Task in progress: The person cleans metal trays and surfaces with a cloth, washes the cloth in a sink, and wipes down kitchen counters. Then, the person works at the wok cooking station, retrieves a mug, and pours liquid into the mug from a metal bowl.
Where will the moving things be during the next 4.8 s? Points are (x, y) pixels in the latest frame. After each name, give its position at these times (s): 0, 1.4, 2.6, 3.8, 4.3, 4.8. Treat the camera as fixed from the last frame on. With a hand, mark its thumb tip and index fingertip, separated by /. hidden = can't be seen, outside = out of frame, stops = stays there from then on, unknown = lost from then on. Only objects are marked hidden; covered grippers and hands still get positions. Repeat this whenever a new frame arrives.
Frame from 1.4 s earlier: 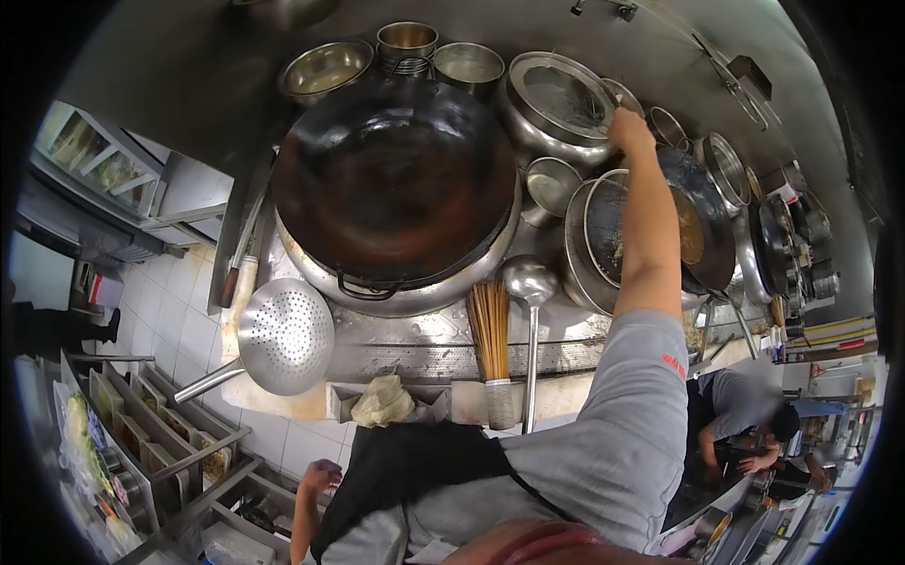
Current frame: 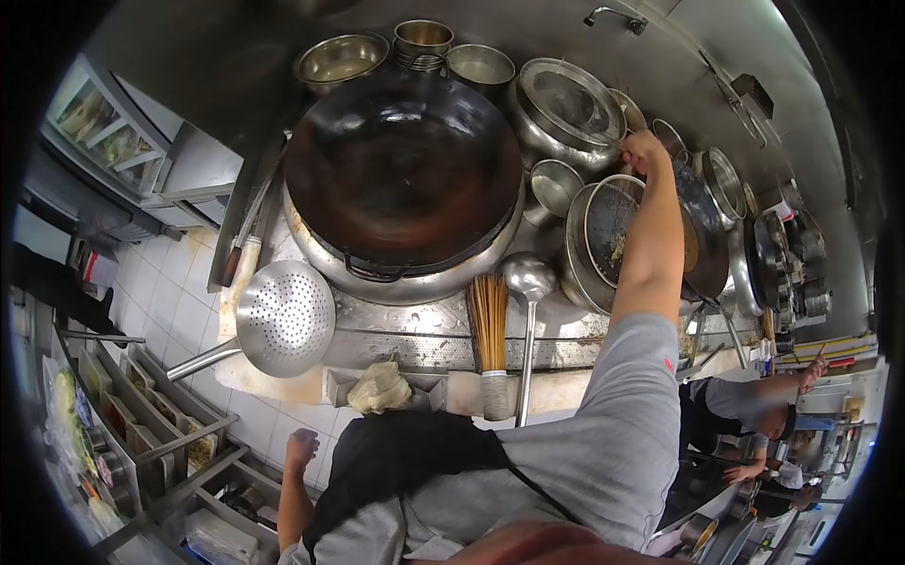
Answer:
fine mesh skimmer with metal handle: (568, 103) (593, 15) (563, 82) (538, 65) hidden hidden
left hand: (313, 438)/(316, 437) (319, 435)/(320, 438) (302, 417)/(305, 415) (302, 420)/(305, 422) (296, 405)/(295, 407) (325, 418)/(325, 417)
right hand: (622, 143)/(620, 148) (656, 112)/(660, 90) (619, 134)/(619, 137) (557, 225)/(563, 202) outside (557, 464)/(560, 470)

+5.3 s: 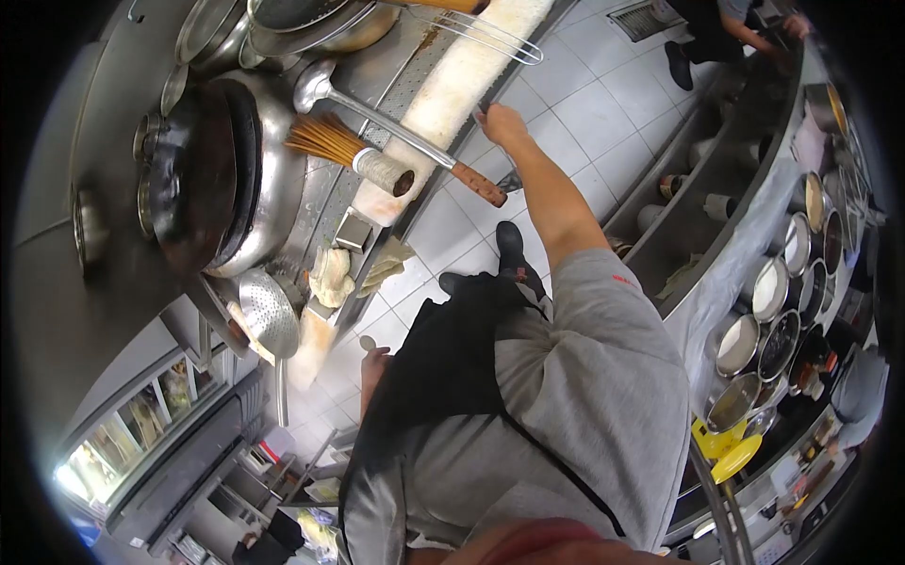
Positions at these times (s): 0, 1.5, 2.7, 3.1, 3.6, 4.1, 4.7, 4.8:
white mug with blue interior: hidden hidden (656, 129) (443, 120) (341, 108) (532, 111) (547, 123) (536, 121)
left hand: (386, 356)/(387, 349) (460, 275)/(450, 289) (597, 161)/(601, 145) (451, 158)/(418, 104) (314, 145)/(297, 128) (499, 117)/(522, 131) (551, 131)/(534, 137) (553, 138)/(533, 140)
right hand: (478, 117)/(493, 116) (654, 198)/(638, 199) (653, 149)/(645, 152) (478, 112)/(482, 131) (393, 82)/(390, 96) (508, 141)/(526, 133) (706, 120)/(703, 123) (729, 138)/(724, 140)

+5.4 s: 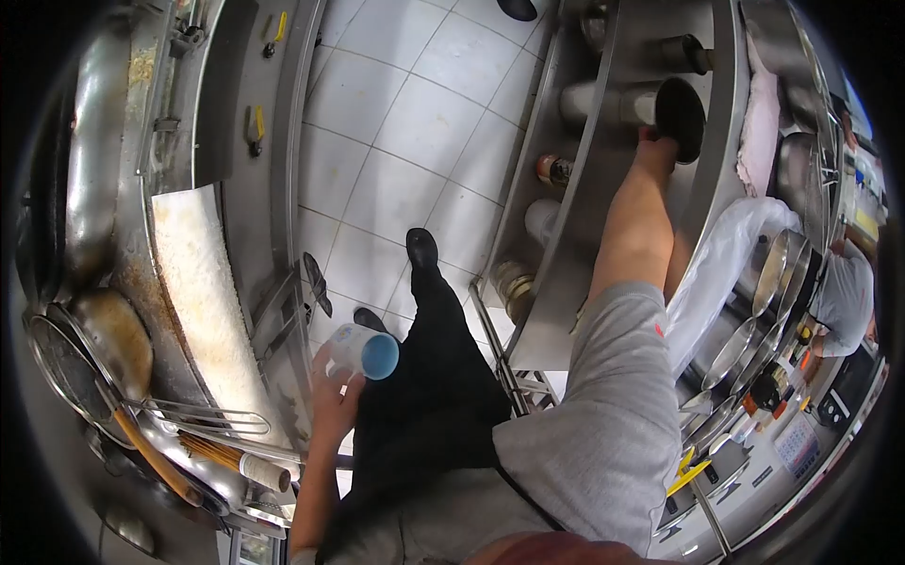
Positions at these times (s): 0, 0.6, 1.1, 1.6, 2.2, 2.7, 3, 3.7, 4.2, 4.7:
white mug with blue interior: (363, 352) (330, 493) (299, 557) outside outside outside outside (301, 564) stops
deep stainless steel bowl: (665, 116) (584, 224) outside outside outside outside outside outside stops
left hand: (358, 378)/(354, 376) (315, 508)/(319, 499) (289, 561)/(295, 554) outside outside outside/(296, 561) outside/(299, 560) (298, 564)/(306, 559) stops
right hand: (666, 133)/(664, 134) (600, 283)/(598, 280) outside outside outside outside outside outside stops

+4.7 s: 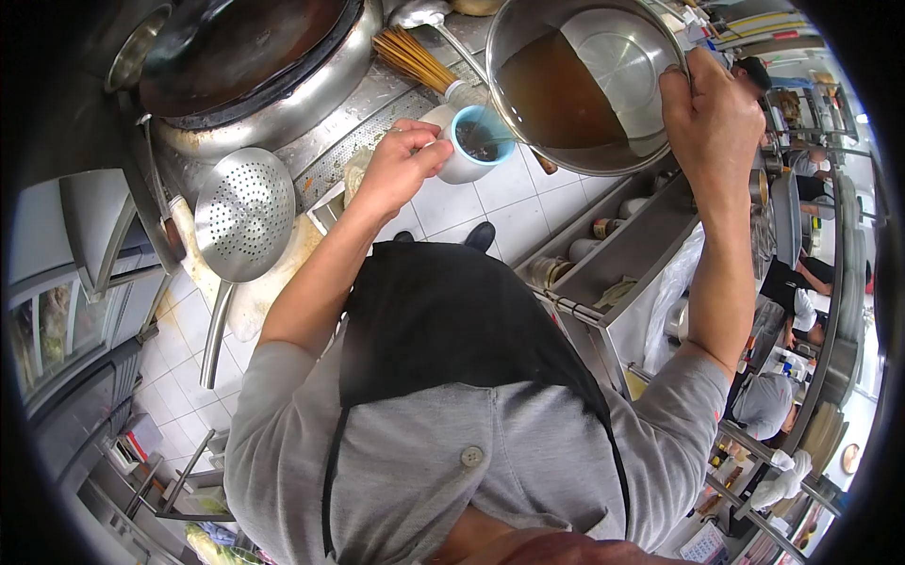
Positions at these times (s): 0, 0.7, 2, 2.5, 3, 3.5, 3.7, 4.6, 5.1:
white mug with blue interior: (474, 143) (485, 136) (377, 186) (396, 173) (459, 149) (406, 96) (412, 96) (587, 149) (609, 142)
deep stainless steel bowl: (587, 82) (588, 81) (436, 16) (482, 17) (643, 146) (657, 203) (642, 196) (645, 221) (660, 221)
left hand: (448, 145)/(442, 163) (458, 140)/(457, 154) (345, 208)/(355, 219) (360, 191)/(368, 201) (424, 149)/(427, 163) (377, 102)/(380, 109) (377, 107)/(384, 107) (573, 134)/(573, 137) (603, 132)/(601, 131)
right hand: (675, 68)/(693, 85) (676, 71)/(695, 88) (402, 24)/(413, 12) (469, 30)/(472, 15) (706, 165)/(712, 154) (693, 234)/(690, 239) (667, 232)/(665, 235) (639, 236)/(635, 238) (642, 225)/(641, 227)

